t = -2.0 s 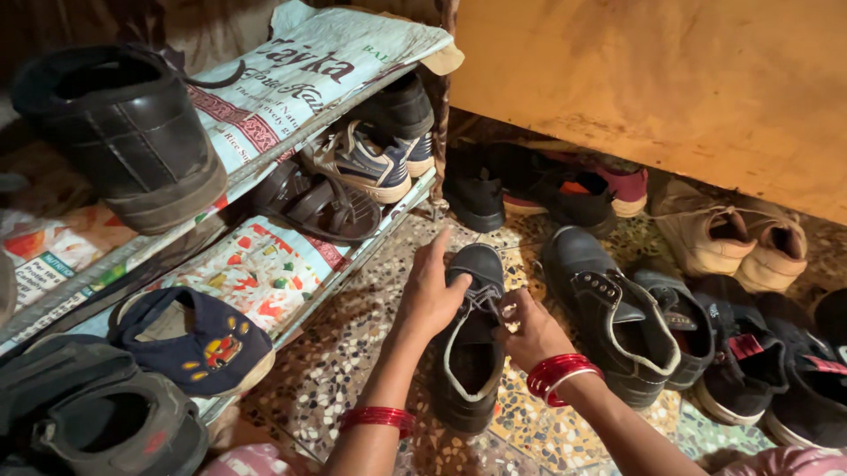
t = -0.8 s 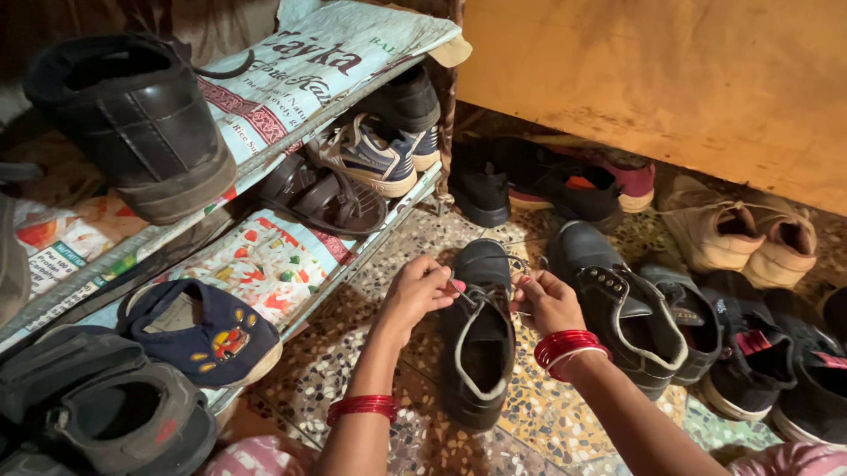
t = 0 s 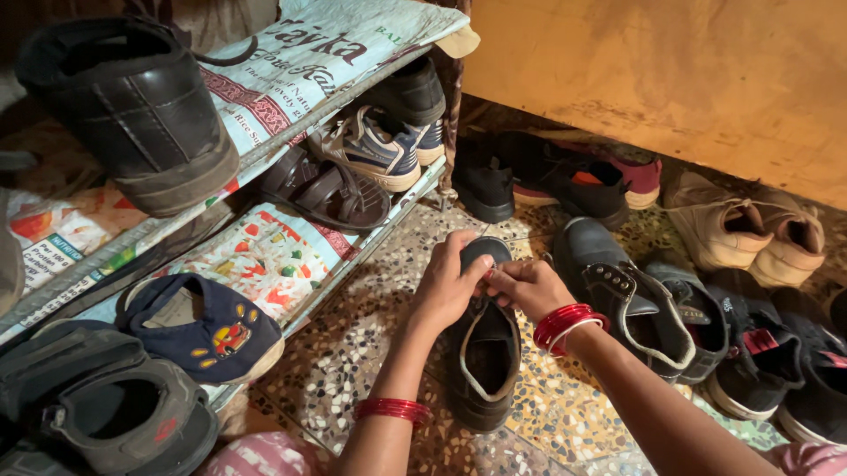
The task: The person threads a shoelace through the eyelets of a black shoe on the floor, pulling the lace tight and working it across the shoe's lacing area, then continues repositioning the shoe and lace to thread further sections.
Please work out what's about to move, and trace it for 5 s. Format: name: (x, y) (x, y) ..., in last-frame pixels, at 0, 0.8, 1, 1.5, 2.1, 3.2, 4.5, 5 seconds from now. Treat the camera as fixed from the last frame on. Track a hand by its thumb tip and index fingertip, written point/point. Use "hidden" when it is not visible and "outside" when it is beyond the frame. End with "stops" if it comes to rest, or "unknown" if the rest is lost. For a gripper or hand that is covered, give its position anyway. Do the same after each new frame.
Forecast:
left hand: (489, 254)/(471, 231) (475, 298)/(476, 291) (469, 291)/(477, 282) (479, 286)/(488, 284) (458, 284)/(456, 289) (470, 273)/(462, 269) (477, 280)/(471, 284) (498, 292)/(485, 273)
right hand: (490, 275)/(484, 290) (494, 283)/(491, 277) (499, 290)/(496, 278) (497, 288)/(493, 274) (524, 311)/(540, 316) (504, 264)/(496, 271) (490, 275)/(488, 288) (498, 284)/(490, 283)

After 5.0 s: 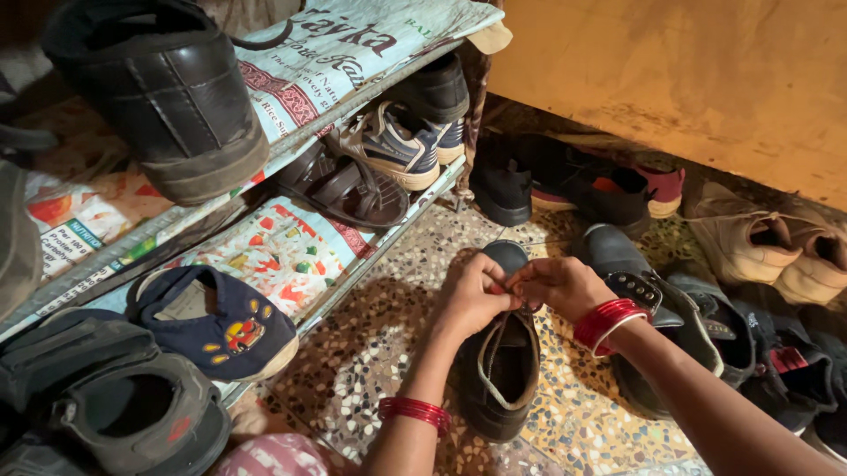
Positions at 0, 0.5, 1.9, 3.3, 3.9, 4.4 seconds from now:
left hand: (519, 297)/(505, 277) (512, 298)/(497, 291) (490, 293)/(497, 284) (502, 290)/(496, 284) (504, 289)/(500, 290) (492, 289)/(496, 284)
right hand: (520, 289)/(511, 287) (523, 289)/(523, 276) (528, 294)/(525, 294) (529, 297)/(527, 298) (535, 304)/(526, 300) (537, 303)/(532, 297)

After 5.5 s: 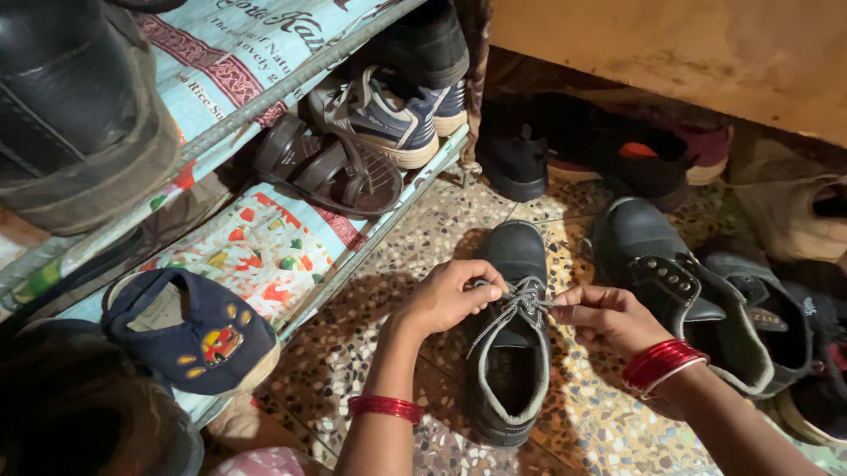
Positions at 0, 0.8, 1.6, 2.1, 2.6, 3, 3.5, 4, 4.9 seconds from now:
black shoe with grey collar: (511, 332) (515, 338) (533, 331) stops
grey shoelace: (523, 300) (529, 303) (542, 289) (542, 289) (542, 289) (551, 297) (563, 300) (536, 293) (533, 289)
left hand: (499, 295)/(499, 293) (510, 338)/(498, 293) (503, 296)/(502, 282) (503, 292)/(502, 279) (526, 315)/(505, 265) (547, 290)/(552, 284) (565, 277)/(553, 283) (520, 266)/(519, 278) (494, 268)/(500, 275)
right hand: (561, 314)/(553, 311) (537, 343)/(534, 273) (550, 323)/(536, 259) (554, 315)/(540, 259) (565, 319)/(546, 268) (569, 296)/(555, 291) (565, 292)/(560, 296) (564, 293)/(557, 293) (571, 309)/(572, 317)

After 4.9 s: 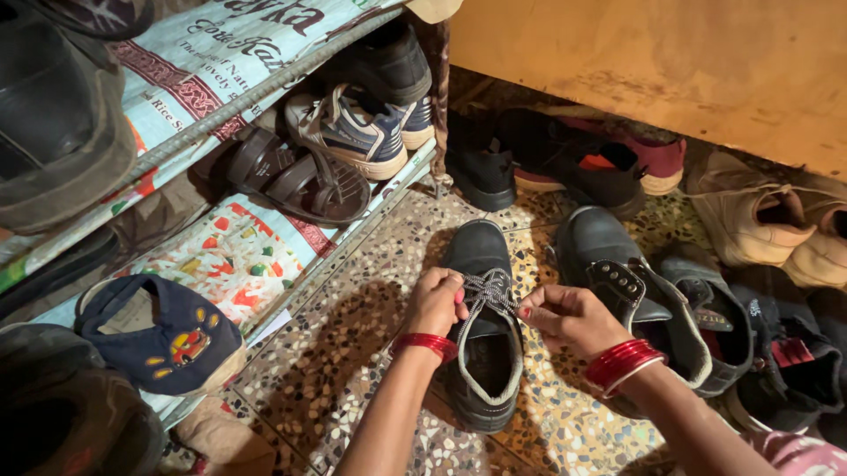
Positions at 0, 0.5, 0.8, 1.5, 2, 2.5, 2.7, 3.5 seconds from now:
grey shoelace: (490, 292) (497, 295) (497, 296) (503, 292) (507, 291) (506, 291) (494, 290) (497, 295)
left hand: (456, 274)/(462, 280) (474, 263)/(477, 265) (475, 272)/(479, 268) (498, 280)/(497, 289) (499, 290)/(491, 294) (494, 286)/(492, 285) (476, 300)/(474, 294) (481, 265)/(470, 279)
right hand: (523, 310)/(524, 318) (532, 274)/(523, 283) (524, 278)/(521, 281) (514, 282)/(515, 288) (528, 275)/(526, 279) (526, 275)/(526, 282) (514, 283)/(506, 263) (516, 296)/(520, 305)

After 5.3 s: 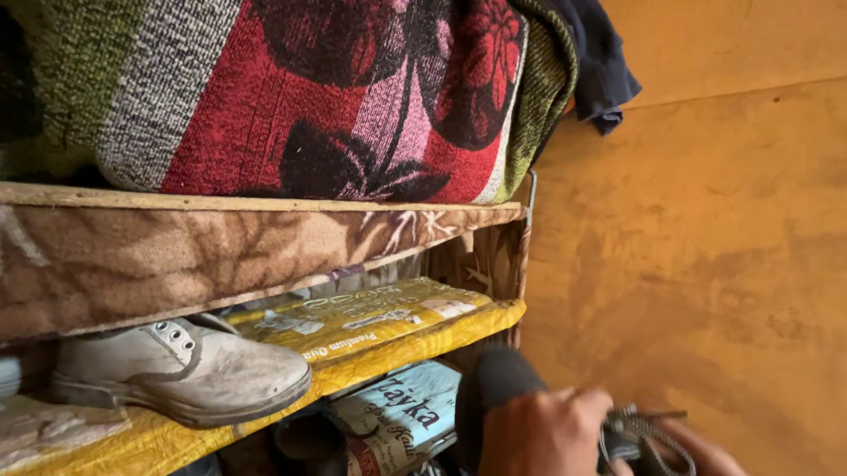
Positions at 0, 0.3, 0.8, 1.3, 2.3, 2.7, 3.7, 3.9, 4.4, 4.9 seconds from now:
black shoe with grey collar: (562, 436) (548, 361) (494, 228) (448, 181) (419, 173) (422, 185) (422, 176) stops
grey shoelace: (635, 426) (579, 291) (494, 151) (445, 141) hidden hidden hidden hidden hidden hidden
left hand: (607, 434)/(594, 422) (560, 283)/(551, 275) (486, 170)/(464, 160) (461, 185)/(402, 172) (432, 232)/(437, 235) (469, 245)/(465, 247) (512, 269)/(515, 244) (530, 295)/(528, 268) (576, 369)/(568, 330) (613, 452)/(599, 410)
right hand: (648, 449)/(647, 407) (584, 330)/(560, 300) (502, 287)/(554, 203) (452, 226)/(497, 165) (435, 187)/(482, 158) (457, 211)/(471, 203) (522, 274)/(531, 240) (538, 291)/(544, 261) (582, 356)/(583, 327) (613, 431)/(612, 405)

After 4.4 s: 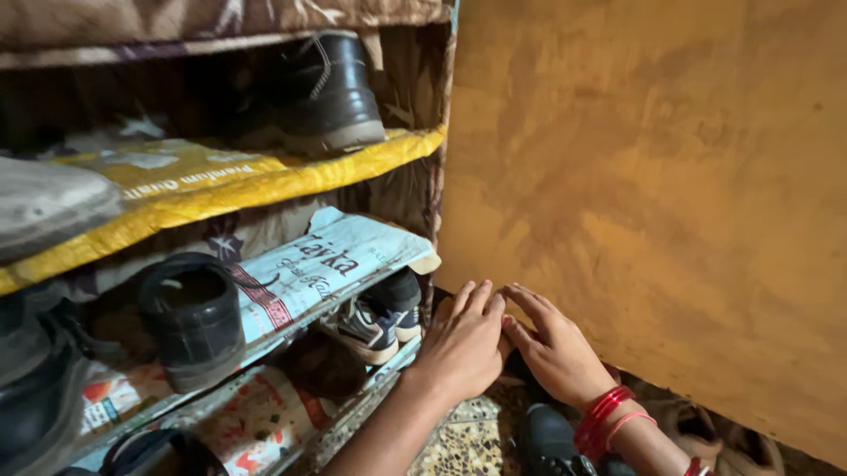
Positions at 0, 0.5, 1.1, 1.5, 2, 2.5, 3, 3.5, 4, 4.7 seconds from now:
black shoe with grey collar: (556, 443) (556, 443) (566, 453) (565, 453) (508, 463) (455, 453) (449, 462) stops
grey shoelace: hidden hidden hidden hidden (457, 410) (403, 447) (456, 434) (513, 446) (513, 439) outside
left hand: (499, 337)/(493, 293) (536, 417)/(526, 373) (522, 467)/(524, 452) outside (423, 409)/(424, 399) (401, 422)/(411, 415) (453, 432)/(454, 426) (460, 441)/(449, 452) (424, 386)/(417, 412) (460, 434)/(456, 450)
right hand: (507, 323)/(511, 289) (538, 396)/(540, 366) (556, 468)/(571, 452) outside/(567, 456) (516, 445)/(521, 429) (499, 441)/(490, 422) (453, 443)/(449, 437) (525, 422)/(521, 423) (543, 422)/(552, 432) (502, 453)/(505, 441)

